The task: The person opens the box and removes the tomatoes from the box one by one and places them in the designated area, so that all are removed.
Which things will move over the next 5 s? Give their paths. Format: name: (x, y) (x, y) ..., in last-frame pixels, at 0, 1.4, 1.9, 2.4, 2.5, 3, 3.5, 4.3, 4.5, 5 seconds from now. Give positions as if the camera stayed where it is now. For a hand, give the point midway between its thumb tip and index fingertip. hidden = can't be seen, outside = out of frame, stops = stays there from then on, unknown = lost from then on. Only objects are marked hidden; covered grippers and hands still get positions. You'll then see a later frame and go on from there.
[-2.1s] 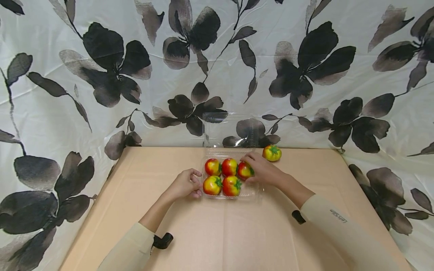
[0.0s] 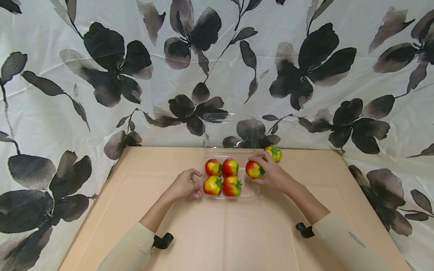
red-yellow tomato with green stem: (254, 169) (288, 155) (295, 150) (295, 154) stops
right hand: (250, 171) (287, 154) (296, 150) (297, 153) (296, 152) (296, 152) (295, 152) (295, 151) (296, 152) (300, 153)

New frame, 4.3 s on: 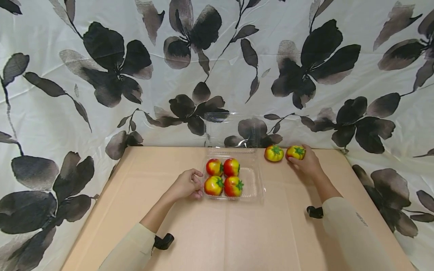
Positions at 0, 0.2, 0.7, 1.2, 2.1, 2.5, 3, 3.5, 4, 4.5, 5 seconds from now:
right hand: (297, 151) (298, 152) (302, 153) (290, 159) (255, 175) (241, 179) (234, 184) (231, 186) (231, 185) (232, 185) (234, 184)

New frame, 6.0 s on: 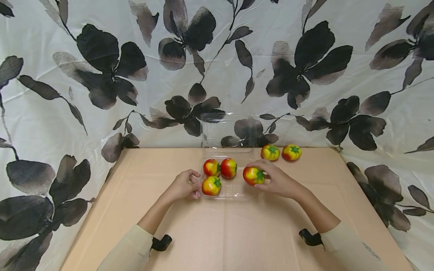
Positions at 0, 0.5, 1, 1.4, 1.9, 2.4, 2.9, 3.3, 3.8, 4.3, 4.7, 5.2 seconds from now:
red-yellow tomato with green stem: (254, 175) (267, 170) (285, 165) (296, 159) (307, 155) (313, 156) (316, 156) (317, 156) (316, 154) stops
right hand: (250, 178) (264, 172) (282, 165) (294, 158) (304, 155) (311, 154) (317, 154) stops

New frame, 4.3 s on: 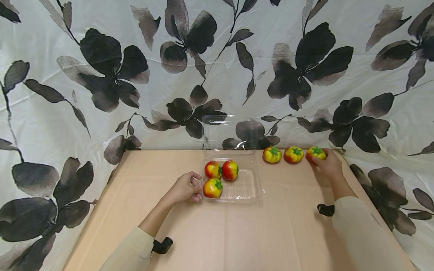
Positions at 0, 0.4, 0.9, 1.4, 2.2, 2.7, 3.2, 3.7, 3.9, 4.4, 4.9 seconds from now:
right hand: (321, 154) (320, 153) (319, 153) (319, 154) (321, 152) (313, 144) (290, 147) (264, 154) (254, 159) (235, 169) (227, 171)

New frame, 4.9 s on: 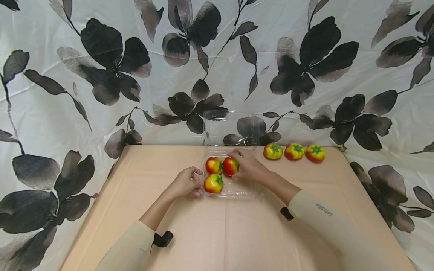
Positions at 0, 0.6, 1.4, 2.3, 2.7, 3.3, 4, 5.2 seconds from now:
red-yellow tomato with green stem: (231, 166) (230, 167) (230, 168) (232, 166) (238, 165) (255, 159) (278, 162) (278, 168)
right hand: (228, 167) (227, 169) (225, 170) (228, 168) (233, 168) (249, 160) (273, 161) (275, 167)

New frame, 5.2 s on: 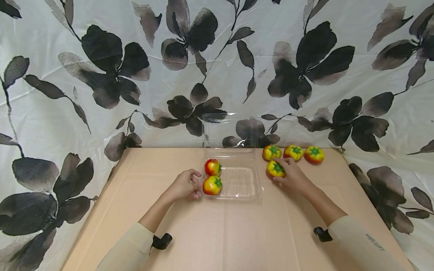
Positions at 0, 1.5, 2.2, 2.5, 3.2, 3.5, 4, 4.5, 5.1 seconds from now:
right hand: (274, 169) (274, 170) (273, 171) (274, 171) (276, 168) (266, 169) (242, 170) (223, 178) (211, 186)

